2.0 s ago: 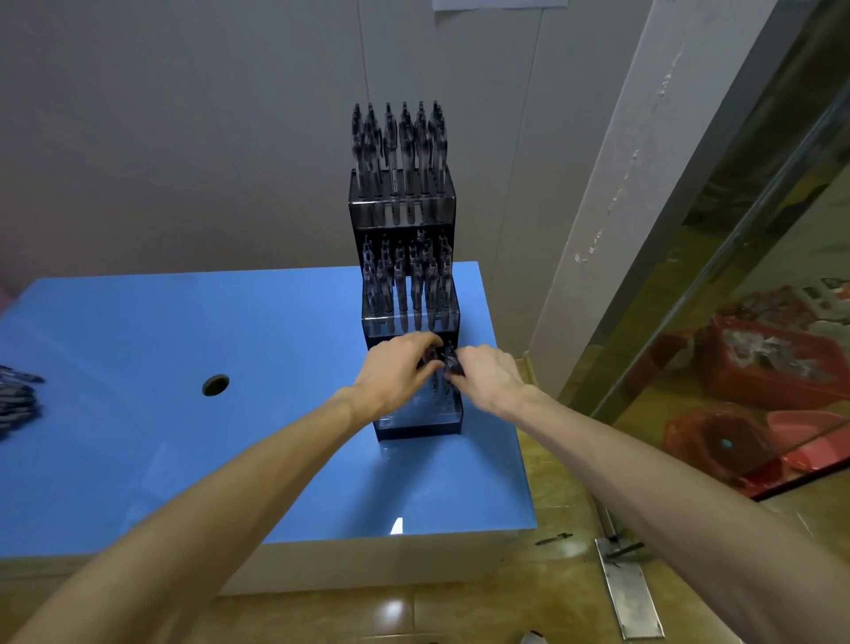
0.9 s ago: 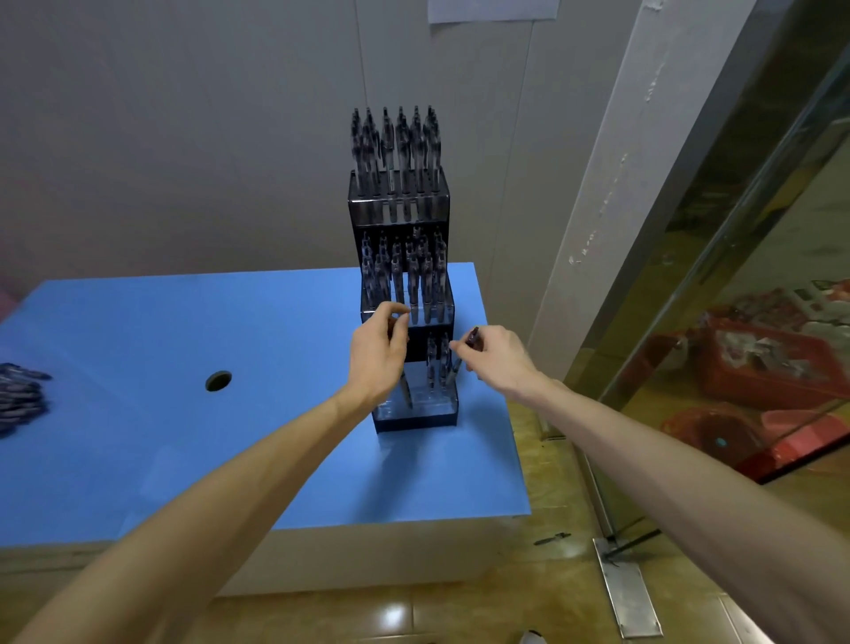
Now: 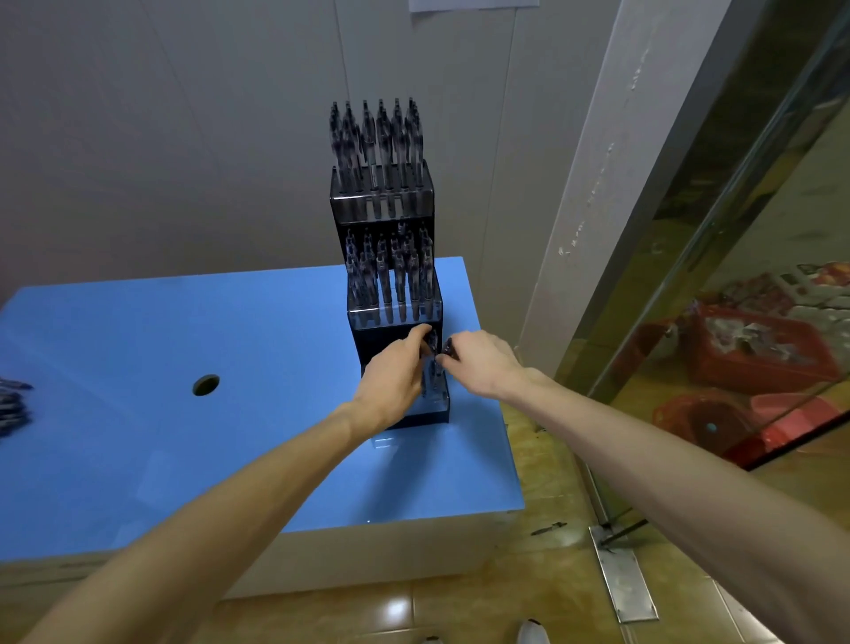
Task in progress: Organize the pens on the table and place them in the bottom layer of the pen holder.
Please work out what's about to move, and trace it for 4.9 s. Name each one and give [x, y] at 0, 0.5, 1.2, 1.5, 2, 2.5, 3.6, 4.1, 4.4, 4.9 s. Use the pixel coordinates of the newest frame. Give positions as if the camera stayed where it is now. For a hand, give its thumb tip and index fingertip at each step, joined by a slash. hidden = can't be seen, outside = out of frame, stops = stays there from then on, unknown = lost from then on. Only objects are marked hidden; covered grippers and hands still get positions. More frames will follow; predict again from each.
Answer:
left hand: [414, 363]/[427, 326] [425, 363]/[419, 342] [368, 229]/[365, 215] [358, 233]/[357, 227] [354, 231]/[356, 240] [383, 263]/[372, 222] [393, 279]/[383, 226] [390, 286]/[377, 229] [387, 286]/[375, 230] [385, 283]/[364, 222]
right hand: [443, 353]/[458, 363] [434, 368]/[450, 365] [389, 207]/[408, 216] [377, 205]/[379, 214] [387, 224]/[401, 230] [399, 239]/[398, 220] [404, 226]/[422, 238] [400, 220]/[418, 232] [403, 231]/[424, 238] [420, 217]/[428, 242]

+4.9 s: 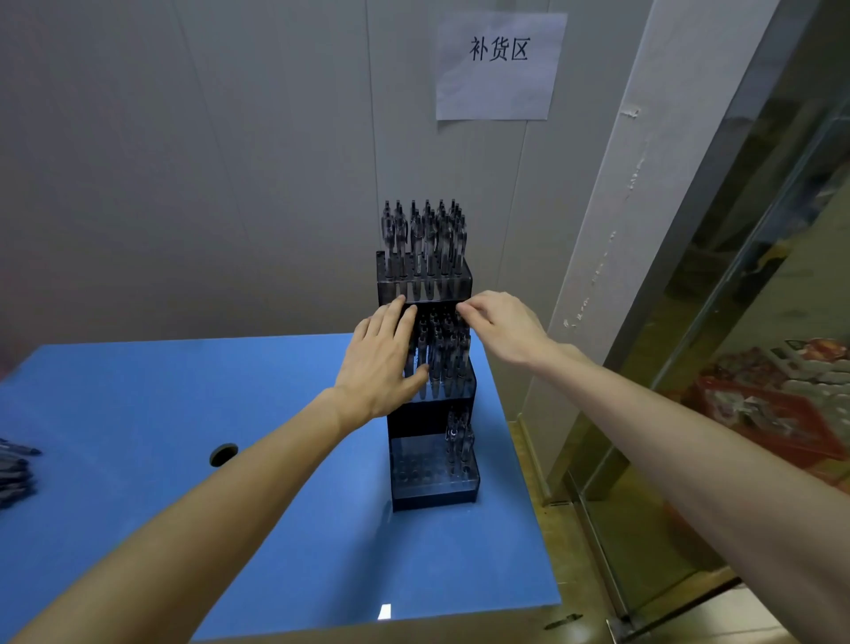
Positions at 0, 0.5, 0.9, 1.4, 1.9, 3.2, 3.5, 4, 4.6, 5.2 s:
bunch of black gel pens: hidden hidden hidden hidden hidden [6, 448] [6, 448] [5, 449] [31, 434] [55, 433]
bunch of black gel pens: hidden hidden hidden hidden hidden [6, 468] [6, 468] [6, 468] outside [29, 461]
left hand: [426, 362]/[408, 305] [425, 375]/[397, 309] [419, 382]/[388, 312] [405, 457]/[370, 391] outside outside outside outside outside outside/[5, 439]
right hand: [462, 303]/[466, 324] [447, 344]/[454, 305] [451, 357]/[466, 300] [462, 438]/[478, 367] [160, 605]/[197, 490] outside outside/[4, 419] outside/[11, 441] outside/[33, 428] [25, 439]/[61, 423]

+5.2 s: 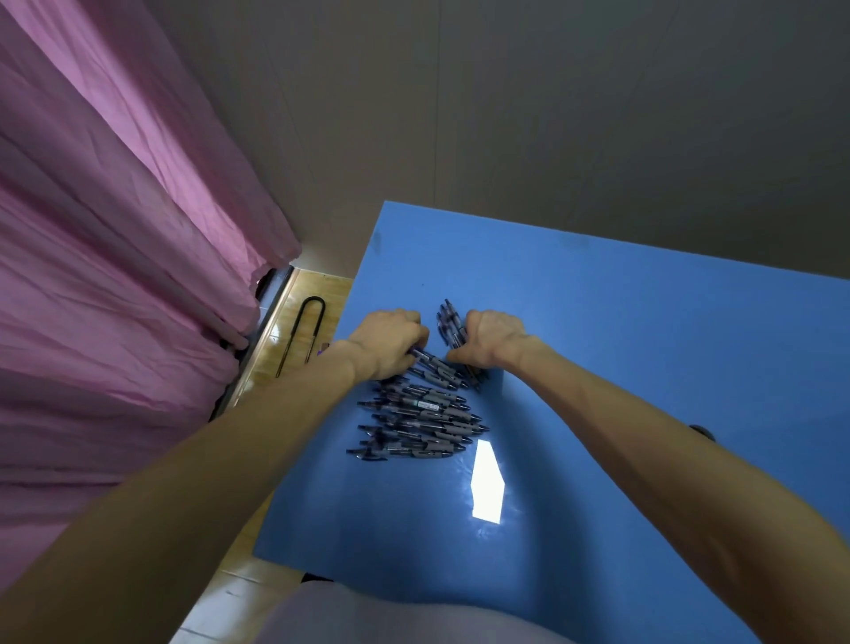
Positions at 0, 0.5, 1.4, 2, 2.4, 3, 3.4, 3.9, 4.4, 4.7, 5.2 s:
bunch of black gel pens: [457, 340] [468, 345] [494, 334] [503, 336] [519, 344] [541, 376] [741, 501] hidden hidden hidden outside
bunch of black gel pens: [432, 365] [436, 363] [444, 332] [437, 313] [444, 312] [466, 329] [607, 432] outside outside outside outside
left hand: [413, 352]/[421, 342] [423, 364]/[435, 341] [452, 310]/[398, 278] [447, 304]/[435, 297] [466, 291]/[449, 299] [490, 309]/[466, 319] [677, 436]/[636, 442] unknown
right hand: [448, 351]/[473, 335] [456, 352]/[481, 342] [483, 316]/[515, 316] [498, 317]/[513, 329] [518, 320]/[530, 323] [547, 353]/[554, 382] [770, 471]/[783, 533] unknown

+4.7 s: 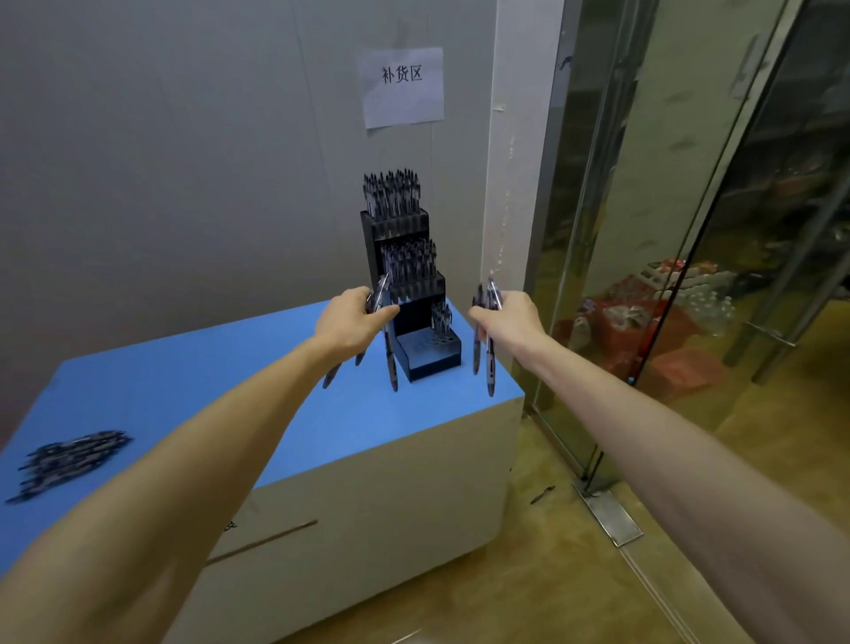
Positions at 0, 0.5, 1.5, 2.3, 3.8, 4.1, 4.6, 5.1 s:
bunch of black gel pens: [486, 332] [484, 309] [468, 305] [460, 316] [450, 291] [447, 293] stops
bunch of black gel pens: [379, 328] [423, 305] [437, 305] [439, 321] [413, 309] [417, 311] [419, 313] [422, 320]
left hand: [394, 305]/[368, 317] [428, 295]/[416, 307] [441, 305]/[429, 309] [445, 322]/[432, 323] [423, 302]/[417, 301] [423, 304]/[417, 303] [425, 307]/[420, 306] [428, 314]/[422, 313]
right hand: [479, 314]/[480, 324] [474, 290]/[487, 302] [453, 301]/[465, 305] [447, 322]/[462, 319] [439, 289]/[441, 294] [437, 295]/[449, 301] stops

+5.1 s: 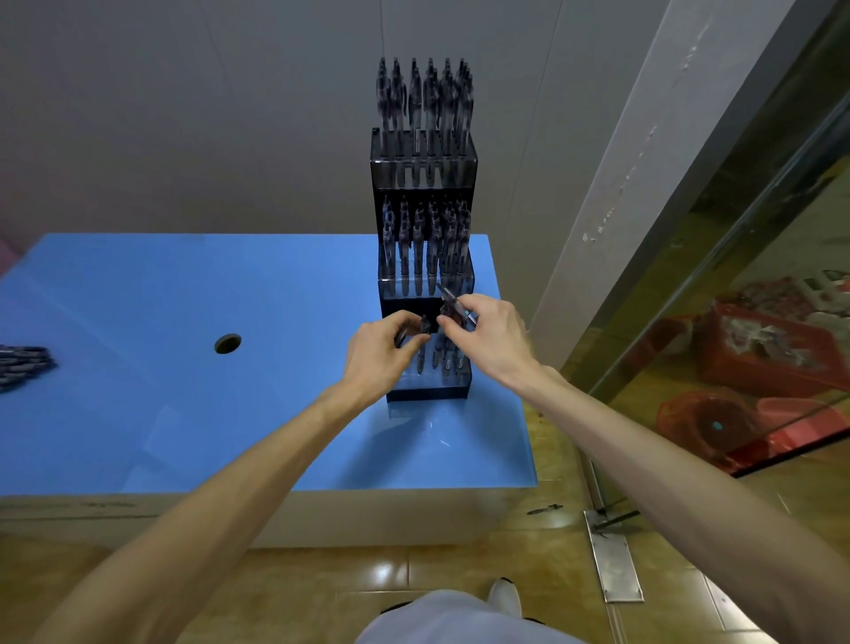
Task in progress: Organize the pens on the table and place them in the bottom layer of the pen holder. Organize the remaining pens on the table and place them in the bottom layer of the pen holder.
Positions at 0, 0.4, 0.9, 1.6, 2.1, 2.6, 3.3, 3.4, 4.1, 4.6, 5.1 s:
bunch of black gel pens: [456, 313] [458, 312] [453, 318] [448, 306] [413, 323] [412, 335] [415, 353] [416, 354] [412, 357] [415, 361] hidden
bunch of black gel pens: [416, 339] [416, 351] [415, 353] [372, 331] [379, 312] [389, 332] [394, 353] [394, 355] [394, 357] [395, 361] hidden
left hand: [426, 333]/[419, 326] [424, 350]/[419, 347] [423, 350]/[412, 346] [381, 315]/[384, 297] [391, 306]/[373, 304] [402, 326]/[385, 323] [407, 361]/[388, 348] [409, 365]/[396, 348] [398, 345]/[393, 340] [399, 366]/[381, 328] [332, 427]/[293, 387]
right hand: [443, 316]/[454, 326] [445, 315]/[459, 327] [441, 320]/[449, 327] [444, 306]/[464, 338] [413, 294]/[414, 308] [407, 311]/[407, 309] [409, 341]/[404, 328] [409, 340]/[403, 329] [410, 345]/[411, 332] [421, 354]/[428, 319] [397, 403]/[405, 343]

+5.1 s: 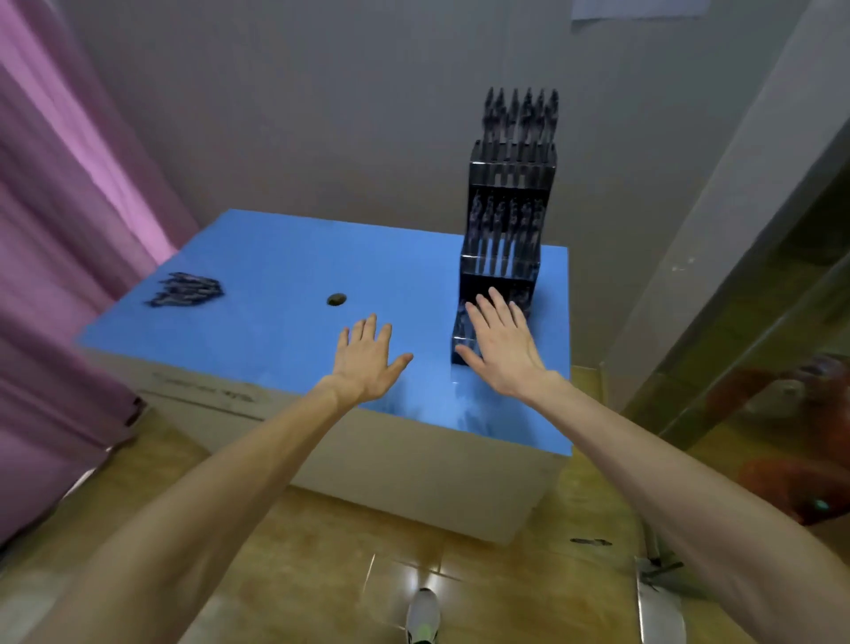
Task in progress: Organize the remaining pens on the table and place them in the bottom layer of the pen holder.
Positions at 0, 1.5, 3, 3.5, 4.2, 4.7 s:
bunch of black gel pens: hidden [150, 270] [214, 273] [218, 272] [214, 269] [223, 270]
bunch of black gel pens: hidden [145, 280] [206, 285] [210, 284] [210, 286] [217, 282]
left hand: [407, 352]/[384, 321] [101, 307]/[96, 283] [182, 276]/[192, 265] [185, 274]/[197, 259] [190, 273]/[198, 258] [210, 263]/[195, 261]
right hand: [459, 342]/[474, 300] [164, 291]/[185, 268] [207, 274]/[221, 270] [205, 270]/[226, 270] [206, 269]/[223, 264] [219, 263]/[234, 263]

